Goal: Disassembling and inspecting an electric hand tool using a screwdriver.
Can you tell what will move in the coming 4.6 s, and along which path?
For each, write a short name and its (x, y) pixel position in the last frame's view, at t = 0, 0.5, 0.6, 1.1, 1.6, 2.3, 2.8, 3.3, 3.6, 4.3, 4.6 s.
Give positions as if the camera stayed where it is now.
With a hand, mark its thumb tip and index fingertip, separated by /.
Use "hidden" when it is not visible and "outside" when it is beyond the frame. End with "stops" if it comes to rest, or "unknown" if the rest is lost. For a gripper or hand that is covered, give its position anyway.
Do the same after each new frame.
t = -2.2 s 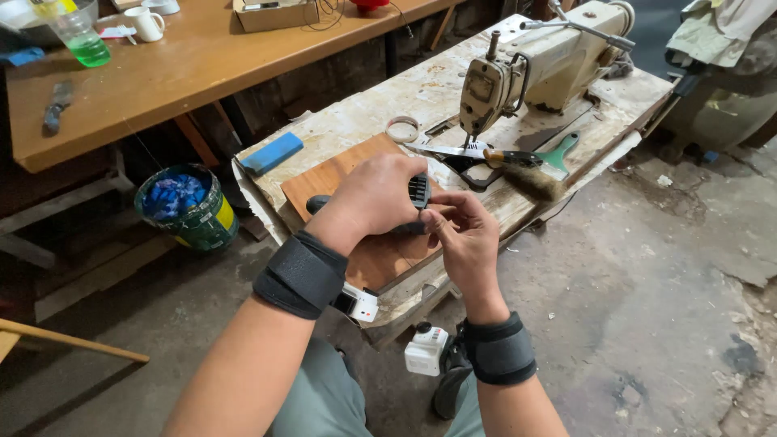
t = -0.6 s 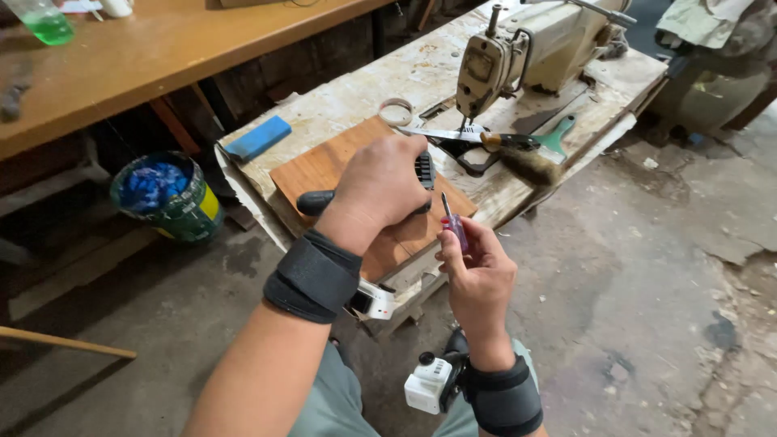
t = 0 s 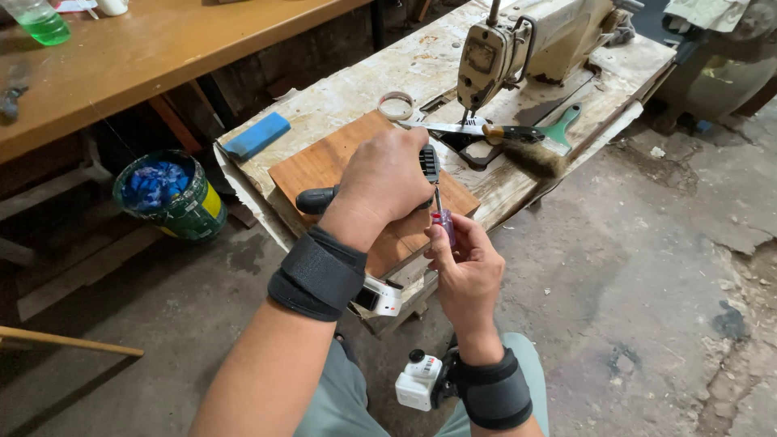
right hand: (436, 229)/(440, 216) (435, 222)/(434, 212) (444, 220)/(431, 216) (438, 220)/(454, 214) (434, 222)/(443, 220) (438, 221)/(434, 220) (436, 212)/(442, 210) stops

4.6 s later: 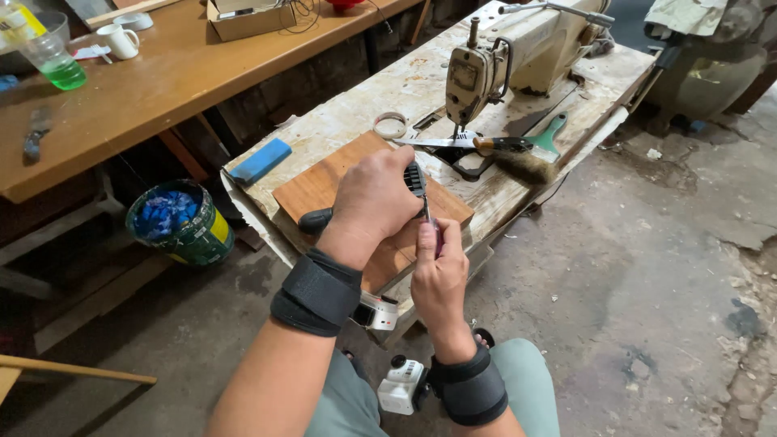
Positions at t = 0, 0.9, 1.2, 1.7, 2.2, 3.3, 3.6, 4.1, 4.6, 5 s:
dark gray cordless drill: (408, 187) (409, 191) (411, 191) (410, 191) (411, 193) (412, 194) (411, 197) stops
red-handled screwdriver: (430, 226) (425, 229) (433, 231) (428, 228) (430, 228) (437, 235) (435, 236) (431, 239) (425, 242) (443, 240)
left hand: (407, 186)/(409, 167) (411, 189)/(408, 171) (411, 192)/(410, 172) (411, 189)/(409, 173) (411, 192)/(410, 172) (413, 191)/(414, 170) (416, 189)/(412, 176) (433, 197)/(413, 183) (430, 201)/(411, 185) (425, 194)/(410, 183)
right hand: (424, 225)/(431, 226) (432, 227)/(423, 229) (424, 231)/(436, 223) (428, 229)/(429, 229) (435, 228)/(427, 231) (427, 233)/(437, 231) (428, 233)/(426, 235) (423, 238)/(421, 234) (436, 237)/(415, 242) (436, 239)/(444, 229)

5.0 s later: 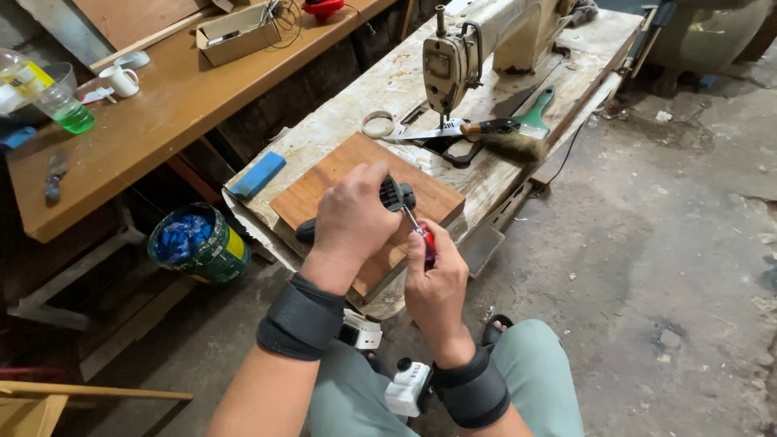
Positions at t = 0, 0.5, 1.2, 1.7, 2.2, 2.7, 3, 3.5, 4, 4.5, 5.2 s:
right hand: (413, 234)/(422, 223) (420, 232)/(410, 240) (411, 230)/(429, 226) (412, 234)/(421, 232) (408, 232)/(420, 227) (416, 231)/(429, 223) (408, 236)/(418, 226) (424, 237)/(421, 232) (420, 226)/(413, 224) (409, 235)/(426, 215) (408, 235)/(416, 219)

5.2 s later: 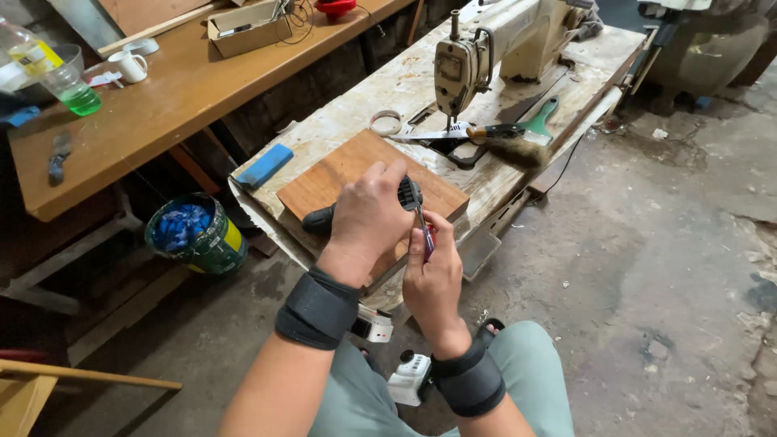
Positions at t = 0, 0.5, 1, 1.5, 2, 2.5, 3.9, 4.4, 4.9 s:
right hand: (417, 227)/(426, 213) (412, 231)/(431, 218) (435, 220)/(425, 225) (414, 227)/(434, 213) (418, 227)/(437, 217) (430, 219)/(430, 221) (414, 227)/(426, 211) (413, 230)/(434, 218) (429, 223)/(424, 224)

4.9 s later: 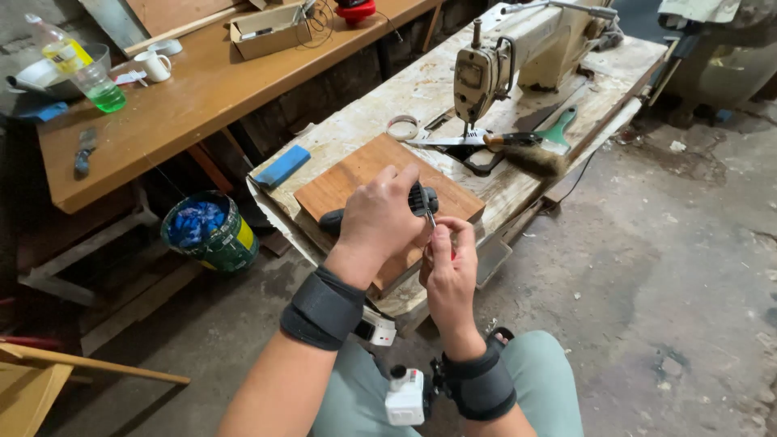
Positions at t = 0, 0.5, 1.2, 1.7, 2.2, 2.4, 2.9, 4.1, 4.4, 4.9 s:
right hand: (441, 230)/(436, 231) (428, 229)/(439, 213) (426, 230)/(446, 220) (435, 235)/(428, 233) (433, 235)/(442, 229) (451, 230)/(442, 232) (432, 238)/(447, 221) (435, 238)/(444, 223) (443, 237)/(443, 214) (435, 228)/(441, 217)

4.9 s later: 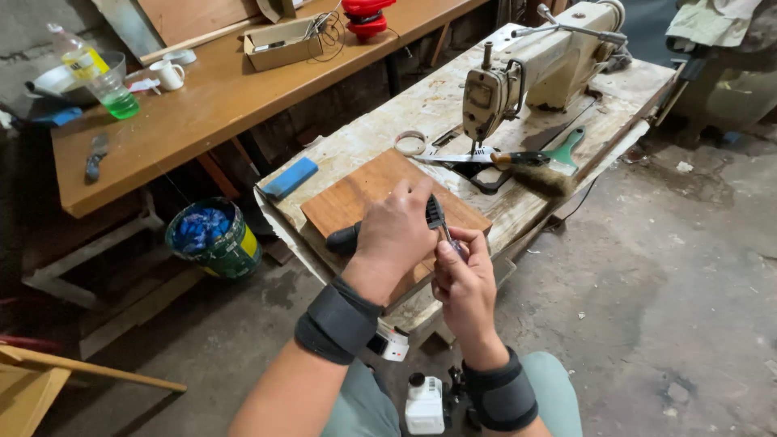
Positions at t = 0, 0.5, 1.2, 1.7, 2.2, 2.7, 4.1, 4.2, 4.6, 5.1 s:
dark gray cordless drill: (429, 215) (418, 231) (443, 245) (433, 259) (436, 262) (435, 268) (422, 252) (421, 241) (410, 220) (395, 233)
red-handled screwdriver: (454, 246) (454, 262) (474, 292) (461, 302) (475, 307) (472, 308) (462, 279) (451, 257) (462, 239) (451, 220)
left hand: (433, 222)/(426, 193) (431, 249)/(429, 207) (460, 275)/(463, 232) (450, 286)/(454, 250) (461, 288)/(461, 253) (457, 297)/(461, 260) (438, 268)/(432, 222) (435, 252)/(421, 211) (422, 211)/(400, 178) (407, 189)/(391, 178)
right hand: (444, 245)/(451, 234) (442, 269)/(454, 248) (464, 292)/(467, 280) (464, 305)/(459, 294) (463, 301)/(470, 285) (457, 303)/(466, 286) (452, 277)/(467, 255) (437, 257)/(452, 234) (452, 236)/(461, 218) (439, 218)/(447, 202)

